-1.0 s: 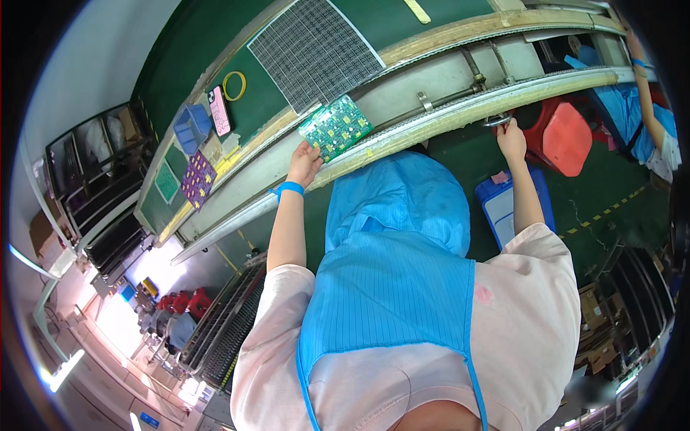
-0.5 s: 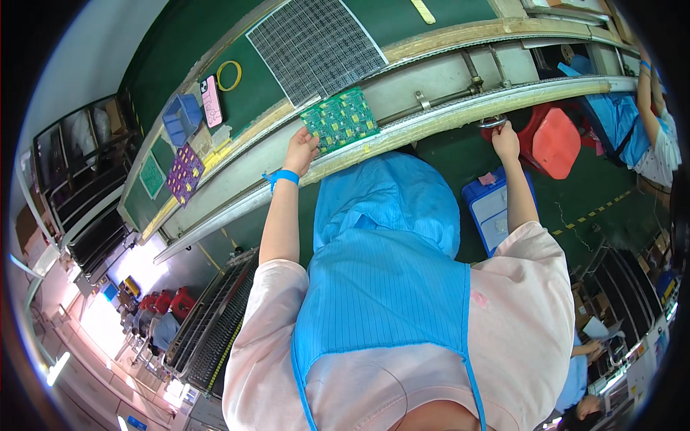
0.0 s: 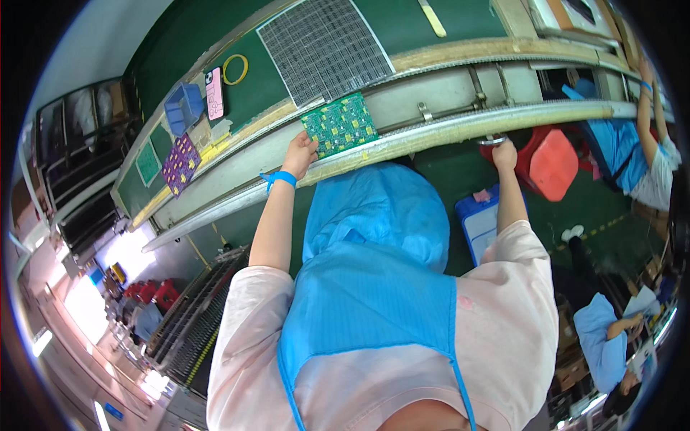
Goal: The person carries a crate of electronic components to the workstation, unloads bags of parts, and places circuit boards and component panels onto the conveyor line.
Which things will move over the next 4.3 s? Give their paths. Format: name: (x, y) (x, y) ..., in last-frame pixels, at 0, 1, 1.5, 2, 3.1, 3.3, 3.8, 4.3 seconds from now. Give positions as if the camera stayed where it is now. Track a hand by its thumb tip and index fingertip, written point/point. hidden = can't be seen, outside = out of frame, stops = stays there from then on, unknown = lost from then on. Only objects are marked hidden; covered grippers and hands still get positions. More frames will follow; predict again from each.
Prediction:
green circuit board: (340, 125) (344, 120) (345, 123) (340, 125) (320, 130) stops
left hand: (318, 142)/(320, 130) (321, 140)/(323, 129) (329, 135)/(331, 125) (332, 132)/(331, 132) (307, 88)/(308, 90) (307, 81)/(309, 87) (343, 96)/(349, 102) (283, 130)/(289, 122)
right hand: (495, 145)/(499, 143) (483, 145)/(487, 147) (484, 164)/(499, 152) (460, 197)/(477, 188) (439, 217)/(442, 213) (450, 213)/(452, 209) (395, 62)/(394, 62) (359, 7)/outside

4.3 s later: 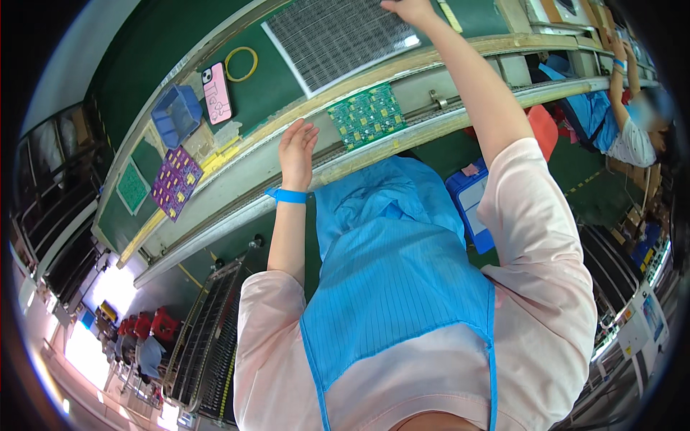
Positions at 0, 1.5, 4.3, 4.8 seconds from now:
green circuit board: (367, 115) (377, 149) hidden hidden
left hand: (301, 131)/(303, 122) (325, 122)/(333, 120) (390, 263)/(386, 259) (400, 185)/(402, 183)
right hand: (377, 1)/outside (405, 127)/(395, 122) unknown

